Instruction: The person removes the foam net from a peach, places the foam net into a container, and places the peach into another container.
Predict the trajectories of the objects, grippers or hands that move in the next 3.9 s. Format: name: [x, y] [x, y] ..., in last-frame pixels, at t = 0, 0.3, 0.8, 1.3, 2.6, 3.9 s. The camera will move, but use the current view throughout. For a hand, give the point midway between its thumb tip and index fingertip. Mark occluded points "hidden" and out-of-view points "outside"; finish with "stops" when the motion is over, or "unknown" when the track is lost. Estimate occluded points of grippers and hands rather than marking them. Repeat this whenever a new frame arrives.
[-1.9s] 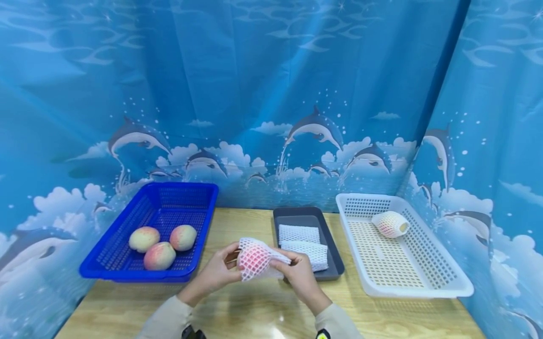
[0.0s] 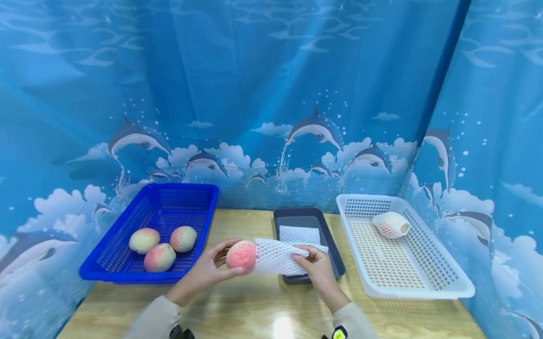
pink peach: [241, 256] [234, 255] [212, 248] [192, 240] [164, 212] [167, 223]
white foam net: [278, 257] [288, 250] [303, 238] [304, 235] [300, 244] [300, 248]
left hand: [241, 255] [232, 252] [211, 245] [190, 235] [162, 205] [166, 217]
right hand: [292, 253] [304, 246] [316, 235] [316, 229] [312, 237] [311, 240]

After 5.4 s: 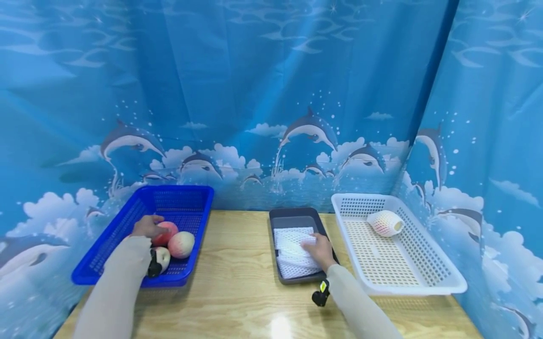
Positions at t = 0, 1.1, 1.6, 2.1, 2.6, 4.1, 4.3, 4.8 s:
pale yellow peach: [387, 223] [387, 223] [387, 223] [387, 223] [384, 223] [381, 227] [379, 231] [379, 232]
white foam net: [385, 223] [385, 223] [385, 223] [385, 223] [382, 222] [380, 226] [377, 230] [377, 231]
left hand: [163, 225] [183, 209] [202, 217] [216, 231] [226, 242] [231, 248] [231, 248] [237, 255]
right hand: [307, 240] [325, 215] [358, 203] [386, 207] [388, 215] [384, 229] stops

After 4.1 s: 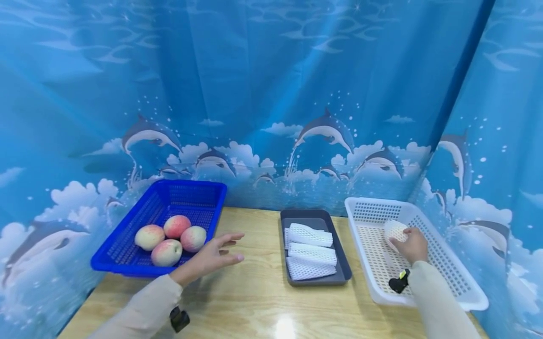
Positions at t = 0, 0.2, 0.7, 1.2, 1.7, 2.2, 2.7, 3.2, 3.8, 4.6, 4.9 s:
pale yellow peach: [397, 234] [394, 238] [394, 239] [395, 241] [396, 236] [395, 231] [389, 224] [378, 225] [337, 238] [281, 263] [266, 270]
white foam net: [395, 234] [393, 237] [393, 238] [393, 240] [395, 236] [393, 231] [388, 224] [376, 224] [335, 238] [280, 263] [264, 270]
left hand: [242, 246] [242, 246] [248, 253] [257, 261] [257, 264] [255, 262] [252, 261] [248, 260] [245, 262] [246, 267] [245, 269]
right hand: [399, 236] [397, 236] [397, 237] [399, 238] [400, 233] [397, 228] [391, 221] [376, 219] [335, 235] [279, 260] [263, 267]

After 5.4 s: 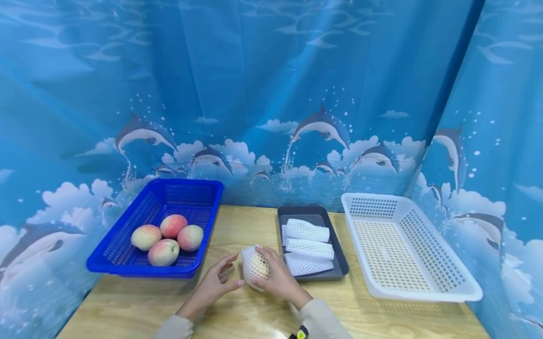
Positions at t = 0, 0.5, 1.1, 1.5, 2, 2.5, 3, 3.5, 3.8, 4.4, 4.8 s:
pale yellow peach: [257, 268] [258, 268] [264, 267] stops
white foam net: [255, 267] [258, 267] [263, 266] stops
left hand: [240, 267] [240, 267] [242, 267] [244, 265] [241, 258] [233, 257] stops
right hand: [254, 264] [256, 262] [261, 259] [264, 258] [281, 253] [306, 251] [320, 255] [319, 256] [312, 255] [281, 255] [267, 258]

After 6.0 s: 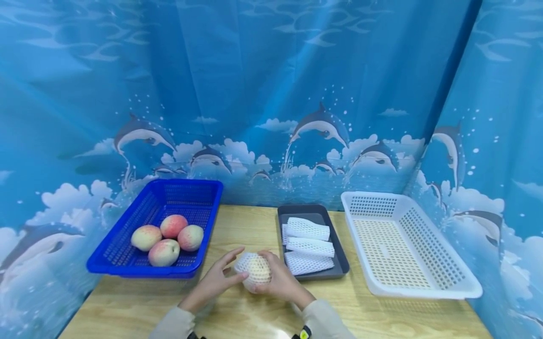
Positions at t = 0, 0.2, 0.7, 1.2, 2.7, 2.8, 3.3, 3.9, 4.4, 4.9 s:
pale yellow peach: [256, 270] [260, 267] [272, 257] [281, 252] [287, 255] [287, 255] [282, 256] [273, 254] [270, 256] [264, 258]
white foam net: [254, 268] [257, 266] [269, 257] [278, 252] [283, 255] [283, 255] [280, 256] [277, 254] [274, 256] [270, 259]
left hand: [245, 260] [245, 256] [242, 242] [249, 237] [264, 252] [264, 252] [265, 251] [264, 253] [265, 255] [260, 257]
right hand: [255, 269] [259, 266] [271, 256] [278, 250] stops

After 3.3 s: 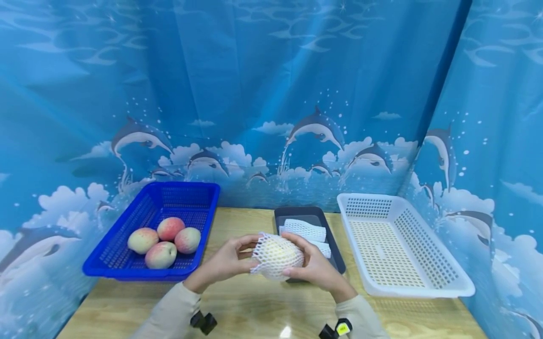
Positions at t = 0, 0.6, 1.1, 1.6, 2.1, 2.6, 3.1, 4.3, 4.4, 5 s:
pale yellow peach: [279, 256] [270, 255] [267, 257] [262, 259] [260, 259] [256, 257] [248, 255] [187, 243] [184, 243] [178, 249]
white foam net: [277, 256] [274, 255] [271, 257] [267, 260] [267, 260] [269, 259] [278, 256] [314, 223] [313, 224] [305, 235]
left hand: [262, 252] [261, 254] [262, 256] [257, 258] [256, 258] [254, 257] [249, 255] [186, 241] [183, 241] [177, 246]
right hand: [281, 251] [281, 249] [280, 252] [278, 252] [278, 257] [282, 255] [293, 249] [327, 223] [325, 223] [317, 233]

